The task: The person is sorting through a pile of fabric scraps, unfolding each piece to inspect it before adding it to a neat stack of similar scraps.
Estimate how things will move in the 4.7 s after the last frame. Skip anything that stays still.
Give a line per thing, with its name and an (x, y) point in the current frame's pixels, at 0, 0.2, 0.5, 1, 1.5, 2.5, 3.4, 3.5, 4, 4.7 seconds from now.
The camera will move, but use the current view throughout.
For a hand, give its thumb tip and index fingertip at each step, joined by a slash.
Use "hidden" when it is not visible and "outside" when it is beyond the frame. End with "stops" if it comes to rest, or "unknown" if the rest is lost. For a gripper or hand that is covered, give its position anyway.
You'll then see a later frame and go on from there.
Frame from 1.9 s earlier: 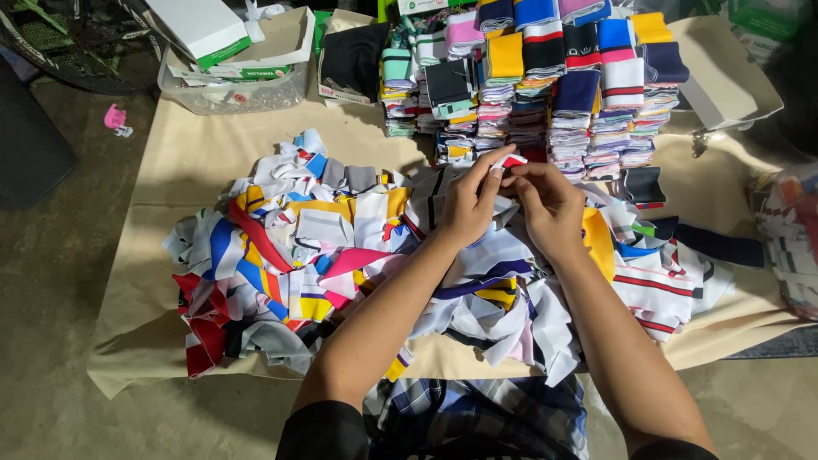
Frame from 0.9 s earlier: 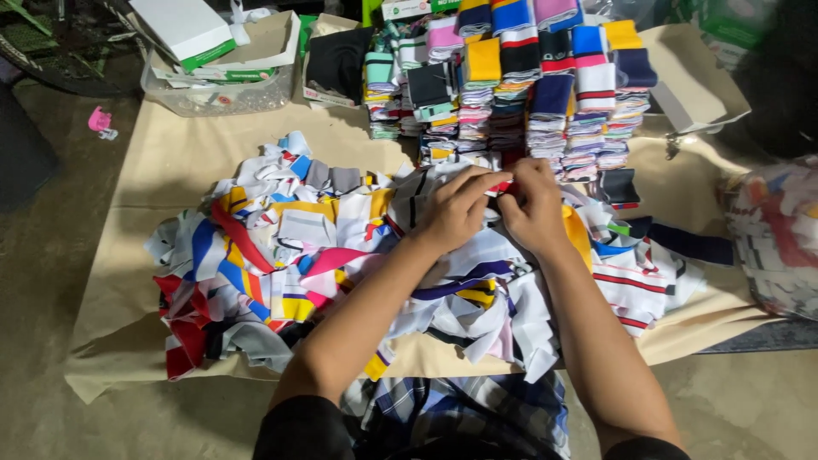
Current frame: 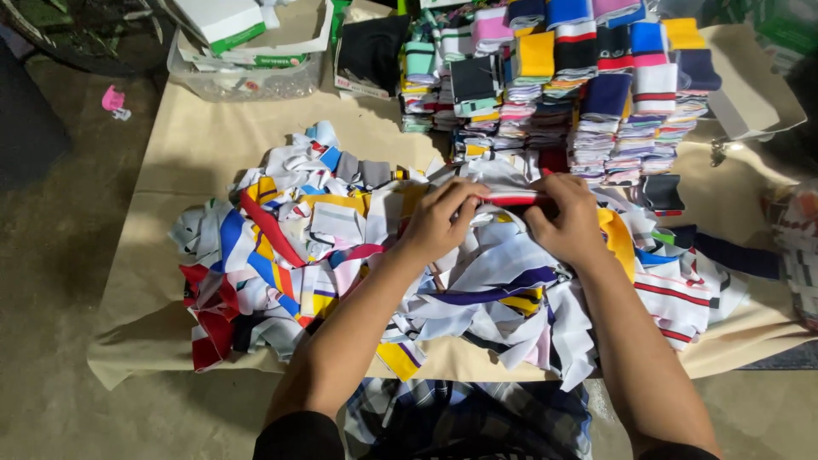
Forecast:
black fabric strip with red and white edge and lettering: (511, 201) (503, 198) (503, 194) (517, 189) (506, 180) (449, 183) (464, 178) (470, 186) (469, 194) (472, 195)
left hand: (474, 195)/(492, 192) (473, 195)/(487, 177) (460, 181)/(469, 174) (452, 183)/(469, 173) (448, 181)/(445, 167) (445, 173)/(446, 156) (457, 178)/(460, 163) (460, 182)/(471, 176) (459, 184)/(478, 179) (458, 190)/(480, 179)
right hand: (534, 208)/(531, 194) (538, 207)/(536, 193) (546, 201)/(544, 189) (579, 184)/(581, 173) (572, 180)/(567, 169) (451, 180)/(450, 171) (474, 188)/(472, 156) (472, 193)/(469, 180) (471, 192)/(471, 182) (491, 182)/(478, 183)

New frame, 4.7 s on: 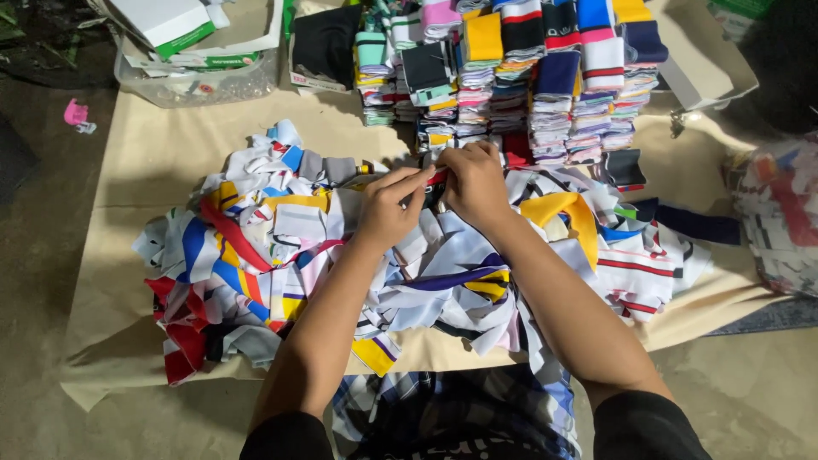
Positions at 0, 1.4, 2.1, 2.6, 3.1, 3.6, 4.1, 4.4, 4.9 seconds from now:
black fabric strip with red and white edge and lettering: (435, 183) (437, 179) (424, 183) (420, 175) (420, 174) (422, 175) (428, 184) (427, 180) (432, 176)
left hand: (418, 178)/(438, 166) (435, 188)/(420, 196) (427, 190)/(424, 180) (427, 181)/(424, 173) (416, 168)/(413, 165) (417, 171)/(414, 168) (412, 180)/(409, 168) (408, 174)/(402, 165) (419, 179)/(419, 154)
right hand: (454, 168)/(441, 170) (455, 158)/(449, 160) (446, 163)/(437, 164) (435, 166)/(429, 165) (428, 169)/(424, 171) (428, 173)/(421, 164) (433, 180)/(416, 166) (435, 164)/(420, 161) (436, 162)/(421, 156)

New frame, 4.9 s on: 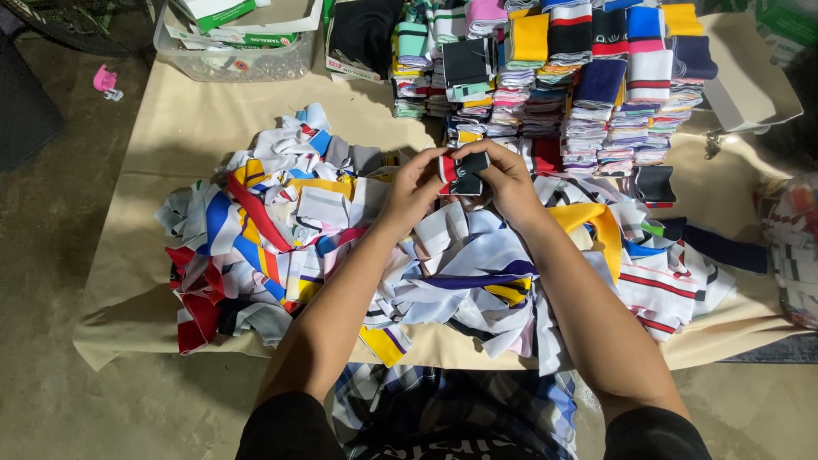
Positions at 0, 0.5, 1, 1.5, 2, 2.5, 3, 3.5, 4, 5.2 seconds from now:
left hand: (449, 174)/(450, 149) (445, 171)/(452, 154) (440, 170)/(451, 156) (438, 166)/(448, 163) (437, 166)/(451, 165) (450, 168)/(451, 173) (446, 168)/(446, 166) (436, 164)/(438, 168) (435, 158)/(432, 177) (455, 175)/(447, 198)
right hand: (470, 158)/(455, 150) (468, 165)/(458, 148) (467, 166)/(453, 150) (473, 170)/(448, 161) (468, 164)/(445, 147) (468, 168)/(443, 151) (455, 172)/(445, 153) (444, 186)/(445, 182) (447, 175)/(443, 188) (461, 162)/(462, 163)

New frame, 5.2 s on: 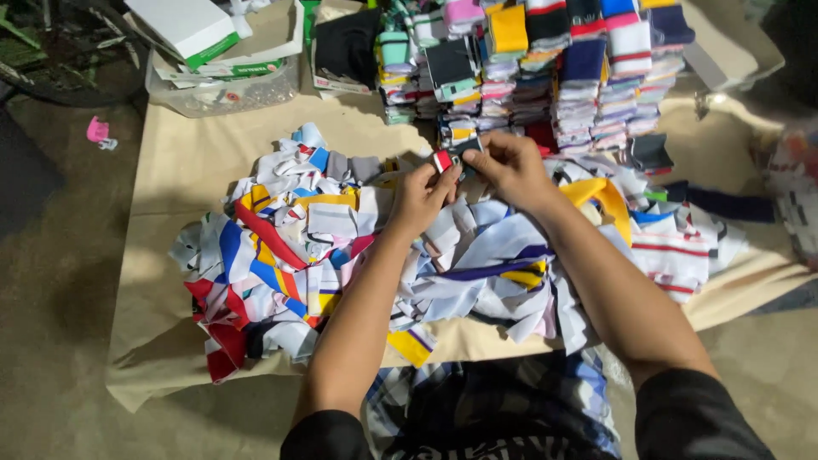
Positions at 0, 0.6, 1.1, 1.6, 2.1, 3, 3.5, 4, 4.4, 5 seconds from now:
black fabric strip with red and white edge and lettering: (456, 153) (514, 143) (647, 161) (643, 154) (641, 151) (643, 152) (650, 140) (658, 152) (651, 145) (640, 152)
right hand: (460, 154)/(461, 155) (523, 141)/(532, 150) (659, 159)/(654, 163) (651, 144)/(656, 162) (655, 140)/(666, 133) (650, 145)/(652, 127) (672, 134)/(675, 124) (668, 147)/(673, 145) (664, 145)/(666, 145) (648, 148)/(658, 142)

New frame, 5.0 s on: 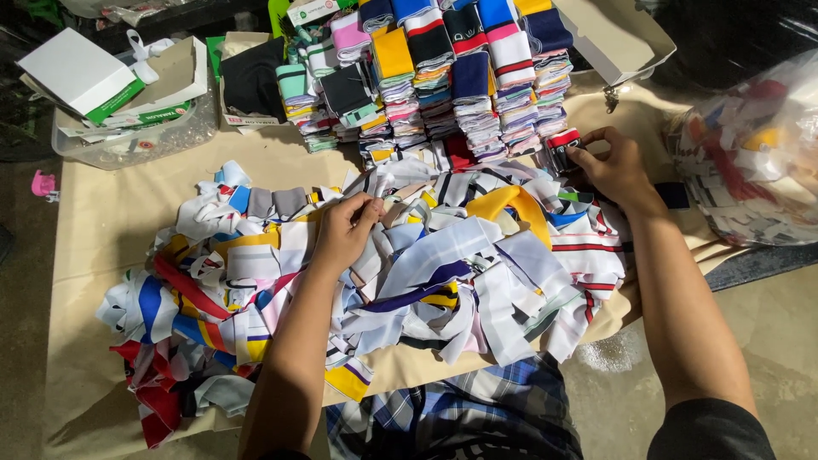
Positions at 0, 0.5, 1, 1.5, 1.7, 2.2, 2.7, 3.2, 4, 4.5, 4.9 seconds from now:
long white fabric strip with red stripe: hidden hidden hidden (560, 318) (544, 297) (397, 206) (374, 198) (353, 196) (378, 207) (370, 190) (383, 209)
left hand: (379, 195)/(382, 214) (380, 195)/(382, 214) (381, 198)/(384, 211) (386, 203)/(385, 215) (385, 196)/(384, 215) (377, 198)/(377, 208) (377, 189)/(374, 205) (311, 183)/(328, 193) (380, 209)/(386, 189) (340, 195)/(338, 179) (384, 212)/(385, 196)
right hand: (570, 147)/(580, 139) (557, 159)/(556, 144) (585, 196)/(589, 176) (566, 329)/(561, 318) (559, 300)/(550, 282) (395, 197)/(396, 202) (386, 188)/(383, 185) (379, 203)/(379, 202) (386, 201)/(386, 205) (393, 210)/(394, 203) (389, 206)/(394, 208)

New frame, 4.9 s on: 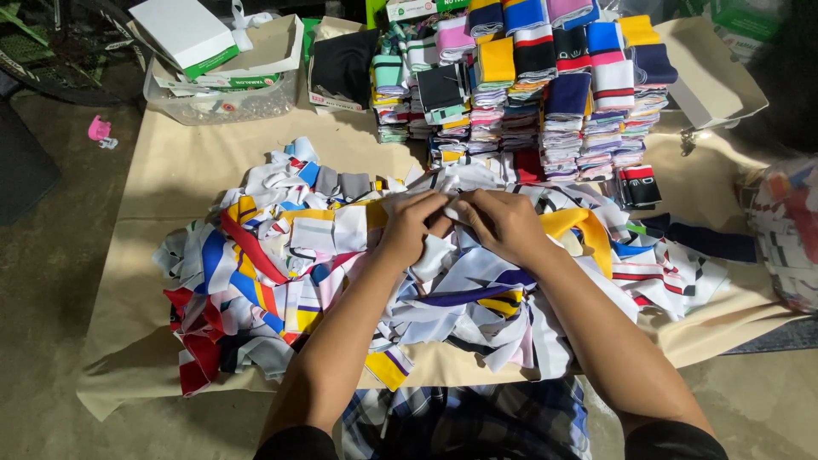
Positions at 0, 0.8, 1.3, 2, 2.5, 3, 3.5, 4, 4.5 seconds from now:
long white fabric strip with red stripe: (451, 207) (449, 205) (442, 198) (453, 208) (459, 209) (466, 215) (470, 217) (448, 203) (492, 177)
left hand: (448, 210)/(454, 195) (437, 198)/(452, 189) (408, 188)/(427, 168) (445, 208)/(450, 200) (450, 207)/(456, 204) (388, 182)/(400, 172) (412, 185)/(417, 178) (406, 186)/(407, 174) (429, 195)/(438, 213)
right hand: (463, 204)/(465, 207) (472, 207)/(472, 201) (462, 211)/(462, 203) (474, 206)/(471, 195) (477, 204)/(473, 192) (483, 225)/(477, 229) (505, 230)/(511, 213) (454, 214)/(460, 196) (516, 163)/(508, 165)

